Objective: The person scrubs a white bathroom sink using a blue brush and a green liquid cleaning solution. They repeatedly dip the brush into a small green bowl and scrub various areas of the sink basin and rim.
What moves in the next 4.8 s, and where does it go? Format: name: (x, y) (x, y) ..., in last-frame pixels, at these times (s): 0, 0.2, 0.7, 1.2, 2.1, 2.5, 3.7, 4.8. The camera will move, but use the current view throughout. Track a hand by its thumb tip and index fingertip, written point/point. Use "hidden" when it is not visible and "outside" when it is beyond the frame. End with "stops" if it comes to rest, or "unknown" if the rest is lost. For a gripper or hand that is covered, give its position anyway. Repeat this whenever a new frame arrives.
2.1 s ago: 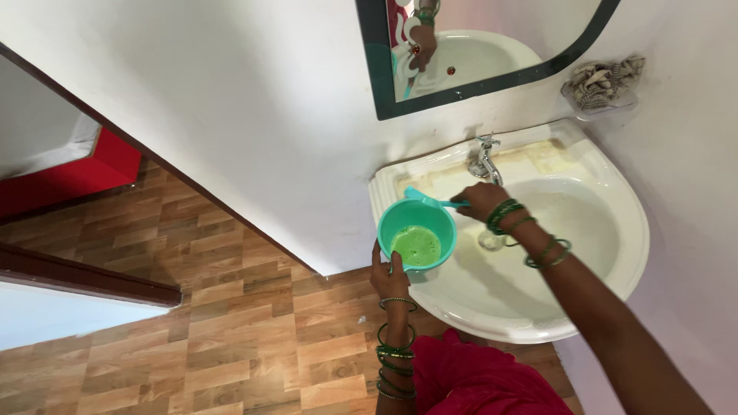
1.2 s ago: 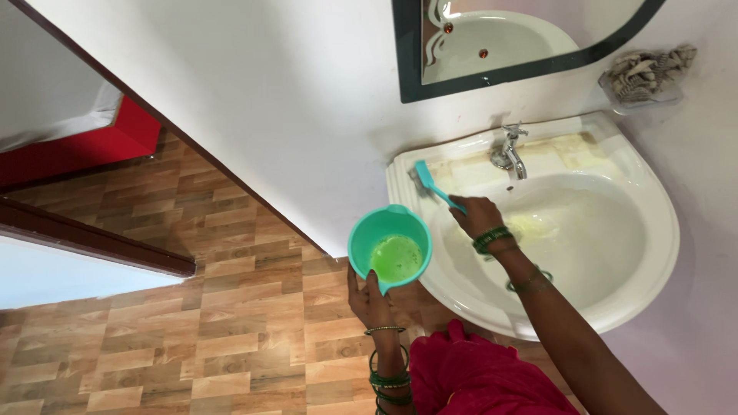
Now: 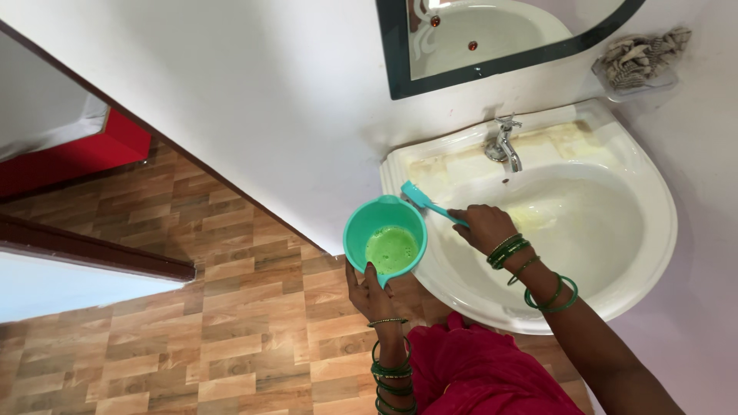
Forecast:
green plastic mug: (385, 237) (389, 236) (402, 240) (401, 240) (405, 241) (407, 241) (409, 242) (386, 229)
blue scrub brush: (436, 209) (428, 186) (476, 153) (432, 173) (490, 150) (436, 158) (437, 158) (433, 188)
left hand: (371, 265)/(348, 252) (373, 264)/(351, 250) (384, 263)/(365, 249) (383, 264)/(363, 250) (385, 265)/(364, 250) (387, 264)/(366, 249) (390, 266)/(371, 251) (372, 259)/(349, 246)
right hand: (458, 228)/(452, 213) (441, 201)/(438, 189) (480, 178)/(482, 162) (446, 196)/(443, 182) (512, 172)/(502, 161) (467, 170)/(456, 162) (458, 168)/(454, 159) (451, 203)/(448, 193)

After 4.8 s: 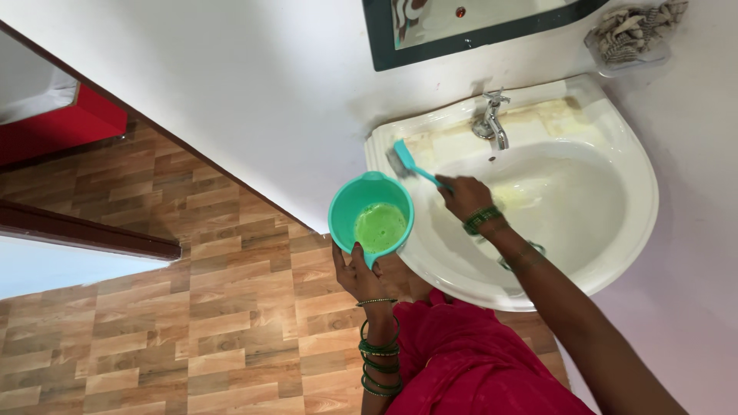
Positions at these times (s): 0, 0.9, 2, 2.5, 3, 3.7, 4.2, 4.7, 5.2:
green plastic mug: (371, 216) (381, 171) (403, 205) (417, 211) (404, 215) (403, 208) (416, 210) (420, 212) (423, 212)
blue scrub brush: (422, 173) (445, 214) (445, 188) (454, 187) (447, 184) (429, 165) (443, 157) (494, 133) (435, 149)
left hand: (357, 246)/(334, 233) (364, 203)/(339, 189) (384, 229)/(364, 210) (396, 231)/(376, 215) (381, 229)/(364, 212) (380, 224)/(359, 208) (393, 227)/(372, 212) (396, 227)/(374, 211) (398, 228)/(379, 212)
right hand: (440, 188)/(437, 178) (468, 238)/(462, 220) (467, 214)/(464, 198) (473, 216)/(471, 199) (468, 209)/(466, 192) (450, 180)/(446, 171) (466, 170)/(460, 162) (516, 138)/(510, 136) (456, 156)/(452, 146)

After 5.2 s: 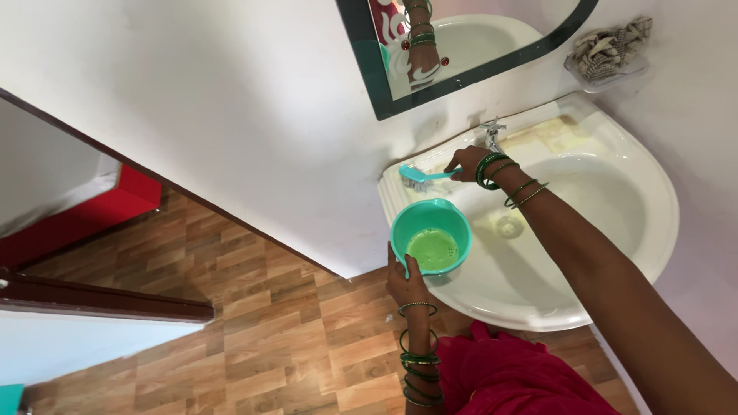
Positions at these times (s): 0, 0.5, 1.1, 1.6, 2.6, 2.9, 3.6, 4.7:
green plastic mug: (430, 237) (428, 238) (411, 235) (413, 234) (432, 236) (485, 235) (528, 238) (542, 237)
blue scrub brush: (434, 176) (476, 175) (421, 193) (469, 202) (491, 204) (540, 185) (563, 167) (536, 152)
left hand: (409, 256)/(389, 243) (405, 257)/(384, 244) (392, 253)/(372, 240) (393, 252)/(374, 237) (412, 253)/(391, 239) (463, 254)/(439, 236) (514, 259)/(482, 246) (529, 258)/(495, 246)
right hand: (454, 180)/(448, 172) (500, 181)/(496, 172) (453, 204)/(444, 195) (487, 222)/(484, 208) (524, 210)/(511, 201) (570, 198)/(560, 188) (595, 175)/(587, 166) (566, 156)/(559, 151)

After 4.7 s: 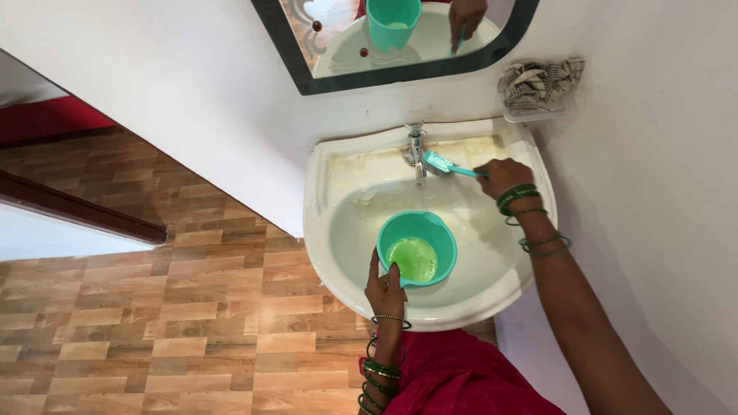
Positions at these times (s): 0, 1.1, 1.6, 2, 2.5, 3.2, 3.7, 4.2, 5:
green plastic mug: (416, 249) (432, 238) (442, 242) (439, 247) (437, 250) (433, 244) (433, 245) (433, 246) (426, 249)
blue scrub brush: (455, 169) (511, 170) (498, 145) (464, 150) (476, 153) (500, 151) (475, 164) (488, 170) (442, 177)
left hand: (395, 265)/(375, 246) (413, 253)/(394, 234) (421, 255)/(402, 234) (418, 259)/(399, 239) (417, 261)/(400, 242) (411, 257)/(395, 238) (411, 258)/(395, 239) (413, 258)/(395, 240) (408, 263)/(390, 243)
right hand: (480, 180)/(477, 174) (533, 182)/(531, 185) (515, 156)/(520, 151) (484, 156)/(487, 156) (496, 154)/(499, 155) (517, 164)/(520, 164) (493, 178)/(489, 179) (501, 183)/(501, 188) (455, 194)/(453, 186)

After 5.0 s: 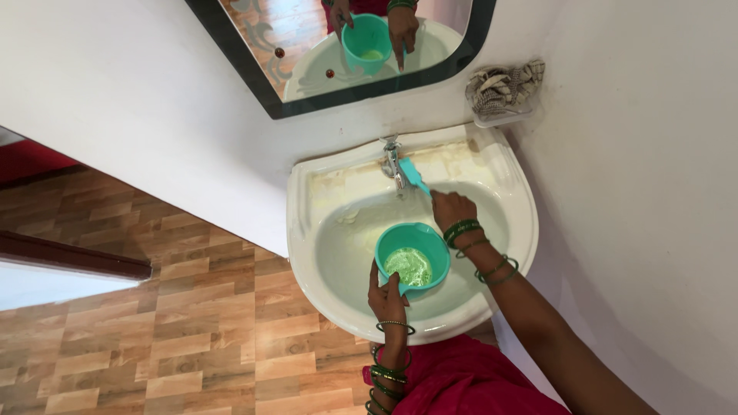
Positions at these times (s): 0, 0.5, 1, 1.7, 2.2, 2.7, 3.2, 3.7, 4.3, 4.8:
green plastic mug: (412, 258) (413, 260) (406, 263) (406, 253) (402, 254) (400, 250) (397, 251) (395, 253) stops
blue scrub brush: (421, 184) (439, 194) (442, 199) (466, 190) (460, 174) (459, 169) (462, 176) (465, 182) (453, 192) (446, 194)
left hand: (395, 274)/(375, 256) (395, 276)/(376, 260) (390, 281)/(369, 266) (387, 268)/(371, 250) (382, 263)/(371, 245) (378, 257)/(371, 238) (376, 259)/(369, 238) stops
right hand: (435, 200)/(432, 192) (454, 214)/(451, 203) (453, 223)/(452, 210) (478, 207)/(479, 200) (474, 190)/(472, 187) (469, 187)/(469, 185) (469, 197)/(471, 188) (475, 205)/(476, 195) (464, 218)/(464, 206) (457, 223)/(457, 209)

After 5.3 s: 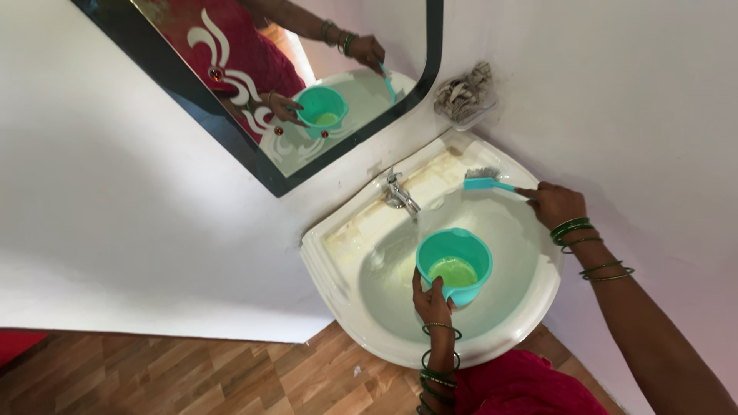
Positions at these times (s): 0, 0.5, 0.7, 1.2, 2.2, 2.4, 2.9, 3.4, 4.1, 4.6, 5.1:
green plastic mug: (454, 265) (444, 265) (444, 264) (444, 265) (441, 268) (439, 269) (448, 273) (440, 273) (445, 275) (445, 274) (453, 275)
blue scrub brush: (499, 186) (440, 221) (444, 213) (459, 212) (446, 232) (449, 223) (486, 197) (485, 206) (451, 233) (496, 179) (477, 177)
left hand: (439, 279)/(418, 265) (431, 279)/(410, 266) (431, 279)/(409, 266) (430, 280)/(409, 266) (428, 286)/(406, 271) (425, 286)/(403, 271) (432, 288)/(412, 271) (426, 288)/(404, 273) (431, 290)/(411, 273) (431, 287)/(411, 271) (437, 289)/(417, 271)
right hand: (528, 204)/(516, 193) (469, 222)/(454, 219) (475, 215)/(462, 211) (487, 214)/(474, 210) (466, 234)/(457, 230) (473, 225)/(463, 224) (507, 202)/(506, 202) (502, 204)/(501, 205) (476, 232)/(469, 231) (517, 199)/(513, 185) (500, 198)/(494, 187)

